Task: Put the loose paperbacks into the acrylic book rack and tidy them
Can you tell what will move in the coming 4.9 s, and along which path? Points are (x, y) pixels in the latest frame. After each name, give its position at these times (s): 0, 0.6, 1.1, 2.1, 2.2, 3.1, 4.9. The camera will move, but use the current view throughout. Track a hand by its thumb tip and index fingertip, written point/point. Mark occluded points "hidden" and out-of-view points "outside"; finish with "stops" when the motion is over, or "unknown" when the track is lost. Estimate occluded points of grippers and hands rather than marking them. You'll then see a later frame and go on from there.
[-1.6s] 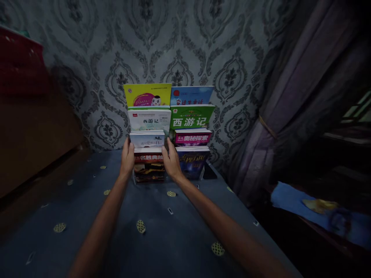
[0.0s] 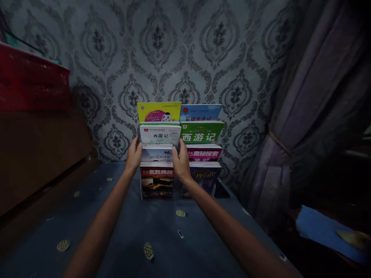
white Journey to the West paperback bunch: (159, 135) (160, 136) (159, 136) (159, 135) (159, 135) (159, 136) (168, 137)
left hand: (141, 143)/(142, 135) (143, 138)/(145, 134) (143, 137)/(143, 135) (142, 139)/(146, 135) (142, 138)/(146, 136) (142, 140)/(143, 135) (194, 123)/(194, 124)
right hand: (174, 147)/(178, 138) (173, 147)/(177, 137) (173, 147)/(177, 136) (172, 148)/(177, 133) (172, 148)/(176, 133) (174, 150)/(175, 134) (217, 129)/(215, 126)

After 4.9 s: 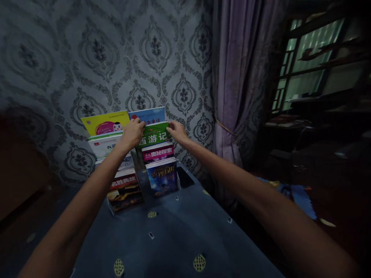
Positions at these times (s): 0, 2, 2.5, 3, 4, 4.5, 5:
dark blue paperback bunch: (163, 178) (163, 178) (163, 178) (163, 178) (158, 179) (157, 180) (148, 184)
right hand: (166, 128)/(164, 126) (171, 147)/(166, 149) (171, 149)/(166, 150) (170, 148)/(169, 142) (165, 168)/(160, 160) (164, 169)/(160, 161) (150, 170)/(144, 162)

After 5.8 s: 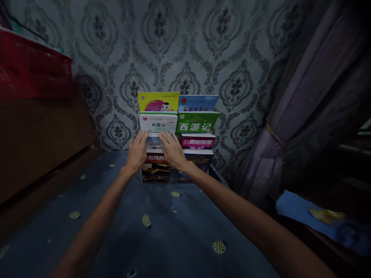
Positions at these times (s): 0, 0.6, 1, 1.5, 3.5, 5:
left hand: (143, 145)/(149, 134) (143, 159)/(149, 150) (145, 131)/(149, 123) (147, 117)/(151, 110) (133, 118)/(135, 115) (141, 160)/(142, 153)
right hand: (162, 146)/(157, 136) (160, 159)/(156, 151) (166, 139)/(160, 129) (177, 118)/(171, 111) (176, 132)/(167, 122) (165, 174)/(169, 163)

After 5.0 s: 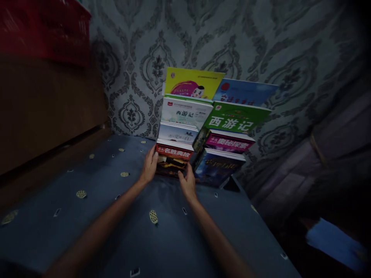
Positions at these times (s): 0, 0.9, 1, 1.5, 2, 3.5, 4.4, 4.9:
left hand: (157, 151)/(157, 144) (157, 153)/(158, 142) (157, 154)/(159, 142) (157, 154)/(159, 142) (160, 151)/(156, 137) (157, 156)/(159, 139) stops
right hand: (179, 171)/(184, 160) (179, 160)/(186, 154) (179, 159)/(184, 154) (179, 161)/(185, 154) (183, 155)/(188, 149) (187, 153)/(187, 148) (189, 143)/(185, 141) (189, 144)/(186, 141)

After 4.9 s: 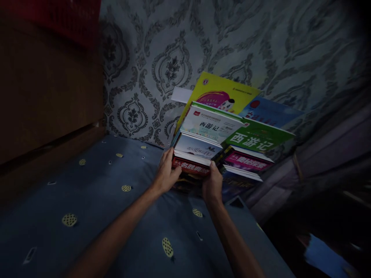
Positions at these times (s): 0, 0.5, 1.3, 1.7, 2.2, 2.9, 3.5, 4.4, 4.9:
red and black paperback bunch: (190, 172) (190, 172) (194, 177) (193, 176) (197, 177) (191, 180) (201, 185) (258, 205) (258, 205)
left hand: (178, 166)/(174, 146) (179, 166)/(175, 145) (182, 155)/(177, 135) (180, 158)/(176, 140) (181, 157)/(176, 137) (160, 167)/(164, 152) (170, 176)/(170, 156) (214, 196)/(208, 173) (215, 192)/(208, 174)

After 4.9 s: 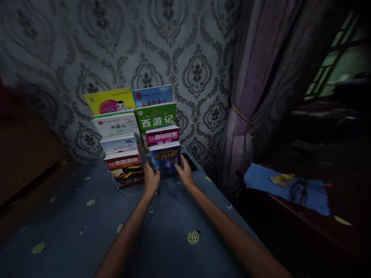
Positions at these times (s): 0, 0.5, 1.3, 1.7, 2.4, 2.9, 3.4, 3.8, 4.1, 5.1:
left hand: (157, 171)/(150, 159) (157, 164)/(147, 150) (154, 160)/(151, 148) (156, 155)/(150, 141) unknown
right hand: (175, 164)/(178, 153) (175, 156)/(177, 149) (174, 153)/(174, 147) (176, 141)/(175, 135) (175, 132)/(174, 125) (177, 121)/(176, 116) (185, 137)/(180, 134) (164, 95)/(161, 84) (153, 92)/(149, 88) (130, 92)/(132, 92)

